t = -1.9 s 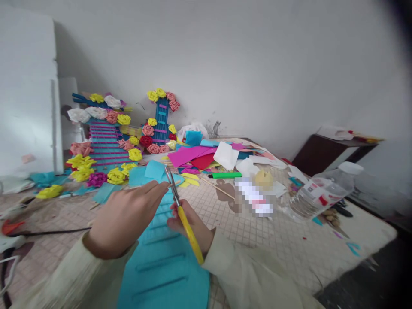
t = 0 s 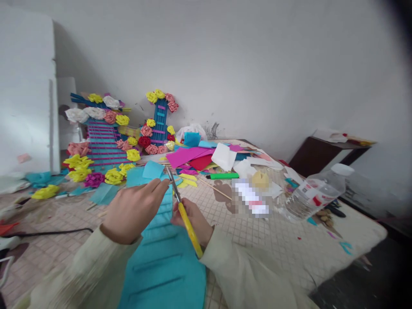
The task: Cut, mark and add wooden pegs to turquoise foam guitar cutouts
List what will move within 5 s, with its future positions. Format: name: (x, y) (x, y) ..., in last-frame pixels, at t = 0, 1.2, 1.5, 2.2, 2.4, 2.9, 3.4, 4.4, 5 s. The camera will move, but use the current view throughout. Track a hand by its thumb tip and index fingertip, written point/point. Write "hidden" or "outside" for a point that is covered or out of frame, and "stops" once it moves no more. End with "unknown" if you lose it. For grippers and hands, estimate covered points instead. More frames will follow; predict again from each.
left hand: (158, 192)/(167, 184) (162, 192)/(167, 183) (159, 192)/(163, 191) (152, 196)/(165, 188) (155, 196)/(163, 194) (152, 197)/(163, 195) (148, 195)/(162, 191) (168, 196)/(169, 182) (168, 191)/(169, 184)
right hand: (166, 219)/(177, 212) (166, 218)/(180, 213) (164, 219)/(177, 212) (166, 224)/(177, 222) (163, 223)/(178, 222) (168, 228)/(178, 223) (167, 228)/(175, 229) (170, 220)/(181, 207) (171, 218)/(179, 207)

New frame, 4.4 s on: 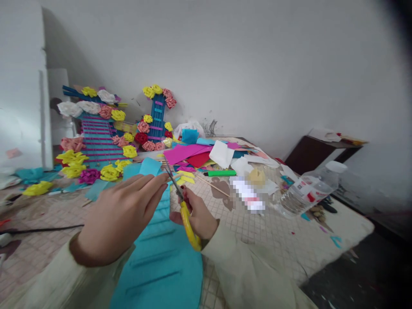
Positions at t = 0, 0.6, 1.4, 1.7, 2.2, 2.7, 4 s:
left hand: (165, 192)/(166, 179) (165, 188)/(167, 181) (166, 189)/(167, 179) (165, 189)/(167, 181) (165, 192)/(166, 186) (153, 197)/(163, 192) (148, 196)/(161, 193)
right hand: (167, 217)/(178, 203) (168, 214)/(176, 204) (167, 219)/(171, 205) (166, 219)/(171, 204) (166, 220)/(171, 205) (166, 219)/(172, 207) (160, 226)/(175, 217)

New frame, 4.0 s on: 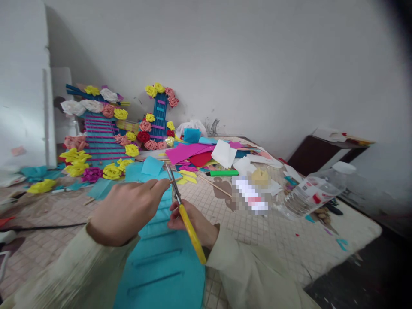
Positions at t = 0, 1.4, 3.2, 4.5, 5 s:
left hand: (151, 195)/(163, 192) (154, 193)/(158, 194) (160, 190)/(168, 187) (160, 192)/(167, 185) (155, 193)/(168, 186)

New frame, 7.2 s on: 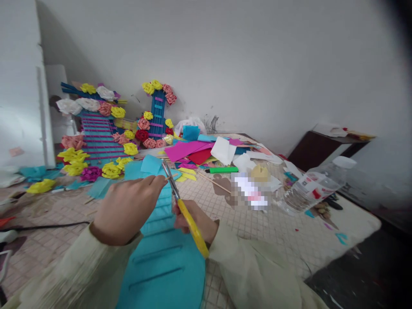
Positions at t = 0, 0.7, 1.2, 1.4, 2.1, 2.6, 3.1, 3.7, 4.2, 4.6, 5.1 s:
yellow and red handled scissors: (181, 204) (183, 204) (182, 205) (182, 205) (182, 205) (202, 194) (203, 198) (210, 201) stops
thin wooden stick: hidden hidden hidden hidden hidden (163, 168) (154, 183) (160, 204) (161, 209) stops
left hand: (155, 188)/(160, 187) (156, 190)/(167, 184) (153, 188)/(165, 181) (161, 187)/(164, 184) (158, 187)/(159, 188) (160, 176)/(165, 167) (154, 187)/(155, 189) (151, 211)/(156, 205) (151, 216)/(157, 213) (145, 215)/(157, 208) (146, 216)/(160, 208)

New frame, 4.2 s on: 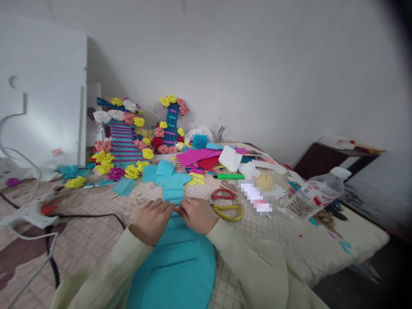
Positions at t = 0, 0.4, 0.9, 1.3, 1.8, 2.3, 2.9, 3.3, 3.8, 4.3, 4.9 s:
right hand: (177, 210)/(182, 211) (176, 206)/(182, 207) (178, 209)/(183, 209) (178, 209)/(184, 210) (178, 212)/(179, 210) (174, 211)/(180, 210) (177, 207)/(182, 209) (180, 206)/(181, 208) (177, 205)/(180, 205) stops

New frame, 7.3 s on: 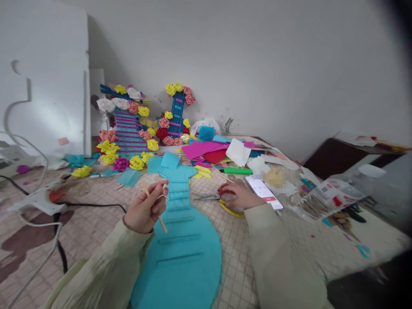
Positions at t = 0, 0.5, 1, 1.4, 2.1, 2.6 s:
yellow and red handled scissors: (221, 198) (218, 195) (216, 190) (195, 204) stops
thin wooden stick: (156, 211) (154, 209) (151, 204) (148, 199) (152, 200) (152, 202)
short wooden peg: (165, 185) (165, 184) (168, 188) (166, 193) (169, 197) (169, 198)
left hand: (167, 188)/(169, 183) (167, 188)/(166, 185) (168, 189)/(167, 187) (171, 197)/(167, 192) (176, 200)/(172, 195) (175, 201)/(173, 199)

